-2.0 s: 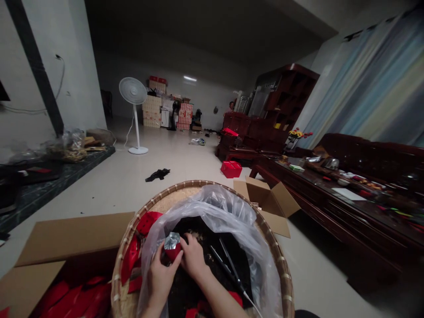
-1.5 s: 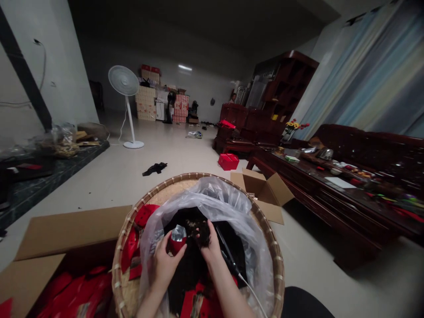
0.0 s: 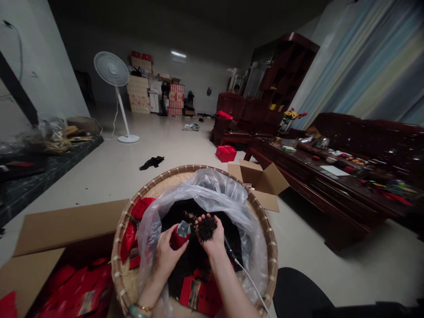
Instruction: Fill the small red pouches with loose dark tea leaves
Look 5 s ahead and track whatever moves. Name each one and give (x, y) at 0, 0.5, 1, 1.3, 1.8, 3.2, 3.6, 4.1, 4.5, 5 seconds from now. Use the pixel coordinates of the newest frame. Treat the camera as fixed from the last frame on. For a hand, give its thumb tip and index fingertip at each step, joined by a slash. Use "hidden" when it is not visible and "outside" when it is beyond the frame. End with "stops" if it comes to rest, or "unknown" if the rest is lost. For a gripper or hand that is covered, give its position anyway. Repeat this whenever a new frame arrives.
handful of dark tea leaves: (207, 229) (206, 222) (200, 219) (197, 221) (194, 222) hidden hidden hidden hidden hidden
right hand: (212, 215)/(209, 216) (214, 209)/(209, 211) (207, 206)/(202, 207) (202, 207)/(196, 209) (197, 211)/(192, 210) (199, 218)/(199, 217) (195, 229)/(191, 227) (181, 256)/(181, 247) (188, 251)/(188, 242) (186, 256)/(183, 250)

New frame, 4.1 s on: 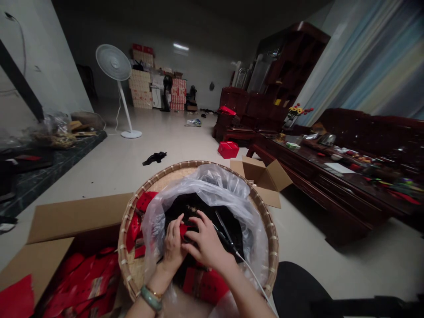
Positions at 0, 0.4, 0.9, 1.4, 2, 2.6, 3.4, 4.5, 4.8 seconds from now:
small red foil pouch: (184, 231) (183, 231) (184, 232) (185, 233) (188, 239) (186, 236) (197, 242) (199, 241) (197, 238)
left hand: (184, 234)/(182, 215) (186, 233)/(181, 215) (185, 234)/(182, 215) (194, 233)/(177, 214) (188, 233)/(184, 216) (193, 235)/(186, 214) (203, 227)/(201, 222) (206, 243)/(206, 234) (203, 246)/(201, 234)
right hand: (184, 247)/(185, 239) (191, 242)/(191, 234) (189, 247)/(186, 241) (205, 223)/(201, 218) (196, 238)/(195, 243) (191, 233)/(187, 237) (203, 222)/(202, 226) (203, 221)/(206, 226) (204, 233)/(202, 230)

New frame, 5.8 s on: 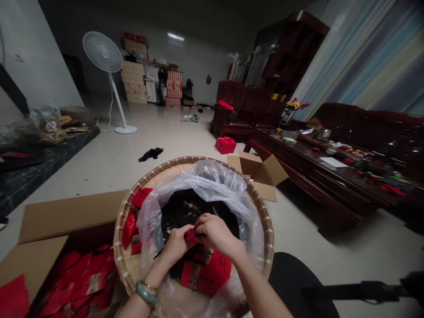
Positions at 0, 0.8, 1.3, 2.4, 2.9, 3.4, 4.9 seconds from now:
black corded heat sealer: (216, 215) (216, 215) (216, 215) (216, 221) (219, 219) (204, 230) (199, 229)
left hand: (196, 240)/(198, 232) (195, 232)/(192, 225) (197, 230)/(197, 226) (197, 233)/(196, 227) (197, 233)/(195, 228) (203, 246)/(201, 237) (189, 221)/(191, 222)
right hand: (196, 238)/(193, 238) (206, 220)/(204, 218) (200, 224)/(200, 226) (217, 221)/(217, 211) (217, 225)/(216, 212) (206, 235)/(200, 226) (197, 233)/(192, 226)

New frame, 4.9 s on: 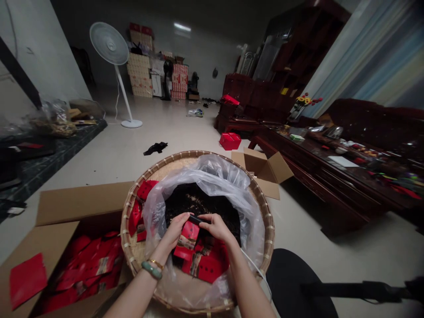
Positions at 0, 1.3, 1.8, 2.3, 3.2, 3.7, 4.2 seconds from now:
small red foil pouch: (189, 234) (189, 236) (191, 232) (191, 228) (191, 236) (188, 204) hidden
black corded heat sealer: (201, 222) (202, 224) (205, 221) (214, 217) (221, 227) stops
left hand: (192, 214)/(194, 215) (193, 216)/(195, 217) (199, 225)/(199, 223) (195, 220)/(194, 217) (194, 215)/(195, 221) (200, 244)/(199, 244) (189, 246)/(192, 246)
right hand: (199, 225)/(194, 219) (198, 223)/(197, 222) (203, 218)/(201, 223) (213, 211)/(209, 221) (198, 219)/(197, 225) (211, 205)/(208, 203) (210, 214)/(207, 212)

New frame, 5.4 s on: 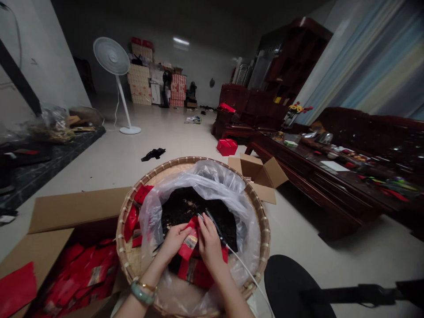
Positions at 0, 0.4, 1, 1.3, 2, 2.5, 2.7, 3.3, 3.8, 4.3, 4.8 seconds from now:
small red foil pouch: (189, 240) (190, 241) (189, 229) (191, 229) (190, 227) (184, 221) (174, 216) (174, 214) (173, 214) (176, 216) (177, 217)
handful of dark tea leaves: hidden hidden hidden hidden hidden hidden hidden hidden (193, 212) (200, 218) (201, 220)
left hand: (194, 229)/(198, 228) (195, 230)/(199, 230) (184, 220)/(189, 218) (184, 216)/(191, 220) (179, 214)/(181, 210) (184, 227)/(182, 211) (180, 220)/(171, 208) (179, 219)/(170, 208) (180, 219)/(171, 208) (182, 221)/(174, 209) (182, 221)/(175, 210)
right hand: (202, 232)/(199, 216) (201, 230)/(198, 221) (196, 230)/(192, 227) (201, 223)/(190, 223) (203, 221)/(189, 227) (203, 205)/(192, 213) (193, 229)/(193, 219) (173, 251)/(174, 226) (191, 212)/(191, 207) (206, 208)/(199, 207) (204, 208)/(201, 207)

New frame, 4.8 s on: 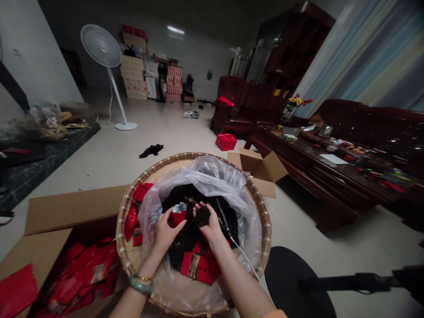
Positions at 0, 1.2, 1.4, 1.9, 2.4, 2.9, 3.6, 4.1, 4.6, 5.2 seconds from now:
small red foil pouch: (178, 216) (193, 214) (192, 214) (192, 217) (192, 216) (188, 214) (189, 217) (187, 218) (187, 221) (187, 217)
handful of dark tea leaves: (202, 216) (206, 201) (204, 202) (201, 205) (197, 209) hidden hidden hidden hidden hidden
left hand: (183, 219)/(175, 207) (194, 221)/(191, 206) (194, 222)/(190, 206) (195, 224)/(192, 208) (196, 223)/(190, 207) (193, 219)/(185, 206) (194, 220)/(188, 207) (192, 220)/(185, 204) (184, 214)/(186, 208) (188, 219)/(188, 202)
right hand: (205, 204)/(202, 204) (213, 189)/(208, 188) (211, 191)/(204, 189) (209, 190)/(200, 190) (206, 192)/(196, 195) (211, 191)/(203, 192) (194, 213)/(191, 209) (192, 218)/(191, 210) (192, 220)/(188, 216) (196, 218)/(190, 215)

